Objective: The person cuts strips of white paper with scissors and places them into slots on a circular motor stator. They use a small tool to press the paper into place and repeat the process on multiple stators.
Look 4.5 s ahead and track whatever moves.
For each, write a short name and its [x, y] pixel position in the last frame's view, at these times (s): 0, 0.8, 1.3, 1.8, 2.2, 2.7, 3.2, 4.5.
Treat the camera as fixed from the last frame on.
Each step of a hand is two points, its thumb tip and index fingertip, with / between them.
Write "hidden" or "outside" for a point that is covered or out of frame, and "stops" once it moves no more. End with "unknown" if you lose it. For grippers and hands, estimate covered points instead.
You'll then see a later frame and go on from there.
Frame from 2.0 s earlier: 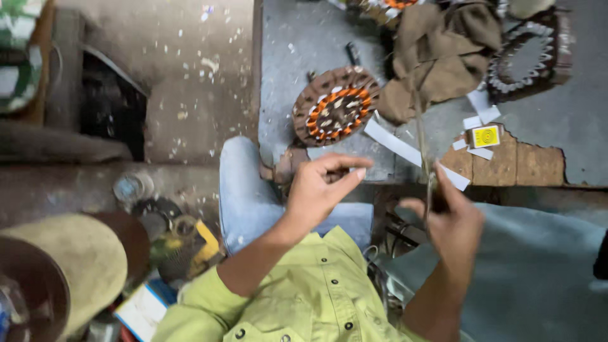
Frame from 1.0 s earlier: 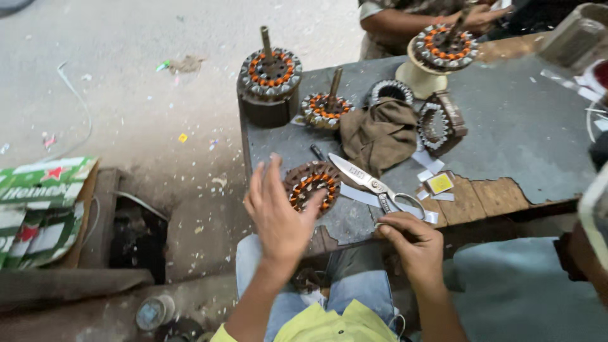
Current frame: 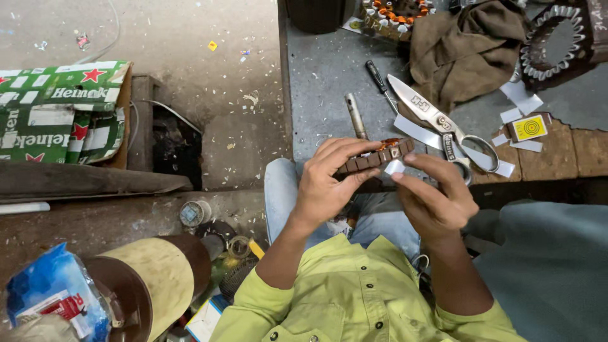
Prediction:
brown stator with orange windings and shaft: [376, 157] [377, 156] [377, 155] [376, 156] [375, 150] [375, 150] [375, 148] [374, 186]
small white paper piece: [394, 168] [389, 164] [389, 164] [388, 162] [387, 155] hidden hidden hidden
left hand: [376, 172]/[372, 143] [376, 170]/[377, 144] [378, 169]/[378, 139] [373, 171]/[376, 141] [371, 166]/[375, 136] [376, 165]/[376, 134] [378, 163]/[378, 132] [382, 202]/[368, 163]
right hand: [400, 175]/[399, 170] [403, 175]/[389, 165] [402, 175]/[387, 162] [405, 183]/[388, 159] [400, 180]/[385, 154] [405, 176]/[388, 155] [406, 169]/[387, 150] [388, 187]/[390, 173]

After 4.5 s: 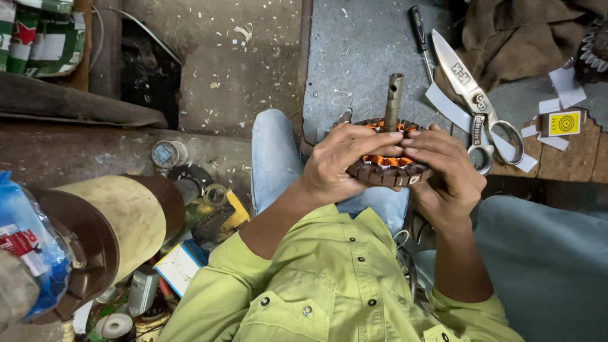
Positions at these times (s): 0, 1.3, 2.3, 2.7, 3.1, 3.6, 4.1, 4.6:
brown stator with orange windings and shaft: [389, 160] [390, 143] [386, 109] [387, 109] [388, 109] [388, 110] [389, 110] [381, 104]
black-handled screwdriver: [423, 46] [423, 46] [434, 123] [431, 145] [408, 126] [405, 119] hidden hidden
left hand: [395, 179]/[395, 134] [400, 160]/[392, 105] [392, 129]/[389, 92] [393, 129]/[390, 92] [394, 127]/[390, 92] [395, 125]/[390, 91] [391, 123]/[389, 92] [387, 121]/[376, 77]
right hand: [405, 163]/[413, 148] [405, 146]/[413, 124] [445, 150]/[453, 128] [430, 157]/[434, 134] [417, 152]/[415, 129] [417, 159]/[407, 126] [408, 152]/[403, 117] [434, 185]/[429, 160]

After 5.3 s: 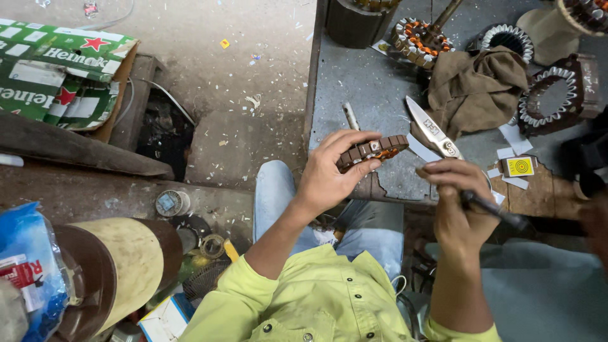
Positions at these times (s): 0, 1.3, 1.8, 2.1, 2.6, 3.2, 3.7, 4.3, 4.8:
brown stator with orange windings and shaft: [372, 152] [372, 146] [368, 147] [370, 147] [372, 150] [379, 159] [384, 189] [372, 174] [366, 137]
black-handled screwdriver: [475, 200] [477, 134] [432, 131] [440, 153] [458, 149] [463, 135] [466, 126] stops
left hand: [379, 165]/[375, 134] [381, 159]/[375, 132] [380, 159]/[374, 132] [379, 158]/[374, 134] [380, 161]/[375, 135] [382, 171]/[381, 143] [377, 195]/[386, 147] [369, 181]/[374, 148] [367, 138]/[345, 102]
right hand: [444, 188]/[445, 180] [437, 137]/[457, 133] [401, 140]/[419, 132] [410, 144]/[429, 147] [428, 145]/[446, 147] [481, 124]/[494, 115] [396, 188]/[403, 175] [388, 195]/[414, 162] [458, 202]/[459, 165]

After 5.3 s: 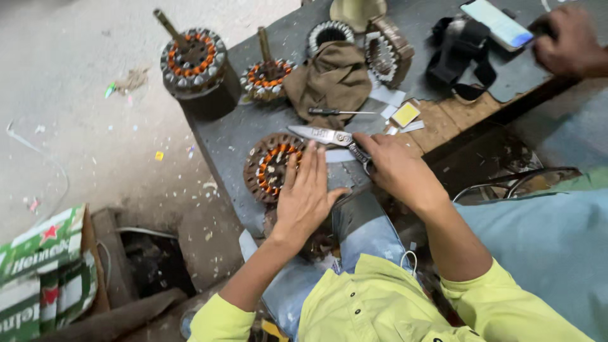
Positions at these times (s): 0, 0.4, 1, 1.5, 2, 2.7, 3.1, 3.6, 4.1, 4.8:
large metal scissors: [344, 140] [375, 148] [406, 141] [453, 199] [399, 206] [364, 232] [362, 223] [361, 221] [363, 226] [367, 227]
long white paper strip: [340, 155] [351, 174] [373, 214] [343, 146] [343, 162] [335, 157] [327, 162] [312, 160] stops
left hand: [348, 190]/[321, 151] [342, 215]/[319, 176] [322, 221]/[327, 200] [323, 182]/[320, 174] [319, 191]/[315, 182] [323, 187]/[316, 174] [321, 185]/[312, 171] [320, 184]/[312, 171] [318, 186]/[308, 171] [321, 192]/[307, 174]
right hand: [378, 168]/[357, 134] [400, 189]/[391, 152] [426, 193]/[432, 150] [450, 209]/[478, 177] [401, 245]/[410, 208] [382, 275]/[368, 223] [381, 258]/[365, 214] [376, 254]/[366, 213] [376, 259]/[365, 216] [378, 258]/[368, 212]

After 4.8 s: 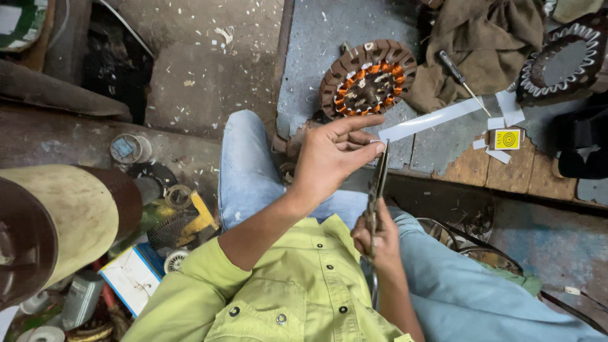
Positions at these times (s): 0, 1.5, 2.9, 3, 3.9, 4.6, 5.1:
brown stator with orange windings and shaft: [368, 82] [370, 114] [375, 124] [377, 120] [377, 119] [371, 118] [362, 112]
large metal scissors: [374, 204] [435, 112] stops
small white paper piece: [382, 143] hidden [387, 136] [387, 133] [388, 130] hidden hidden
left hand: [379, 148]/[379, 120] [362, 130]/[367, 88] [370, 141]/[382, 111] [373, 137]/[384, 108] [372, 135]/[381, 105] [358, 131]/[373, 102] [357, 123]/[365, 95]
right hand: [353, 230]/[376, 190] [402, 155]/[411, 150] [390, 146]/[390, 137] [390, 145]/[387, 135] [398, 145]/[389, 127] [386, 158]/[385, 126] [389, 150]/[388, 127]

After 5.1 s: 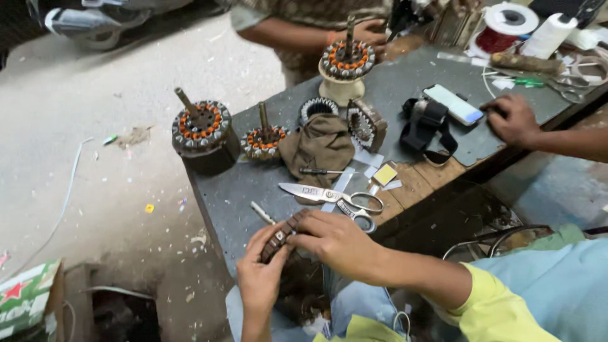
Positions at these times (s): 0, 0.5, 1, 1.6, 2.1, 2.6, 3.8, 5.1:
brown stator with orange windings and shaft: [282, 237] [282, 234] [282, 237] [296, 249] [305, 263] [304, 262] [287, 236] [300, 259]
left hand: [288, 245]/[278, 226] [287, 245]/[277, 224] [286, 247]/[278, 224] [309, 260]/[280, 226] [322, 276]/[285, 243] [322, 275]/[287, 244] [299, 245]/[274, 220] [316, 271]/[286, 253]
right hand: [309, 249]/[294, 238] [306, 248]/[291, 236] [307, 247]/[290, 232] [305, 251]/[301, 229] [319, 264]/[313, 245] [316, 259]/[314, 246] [304, 229]/[301, 230] [311, 266]/[325, 244]

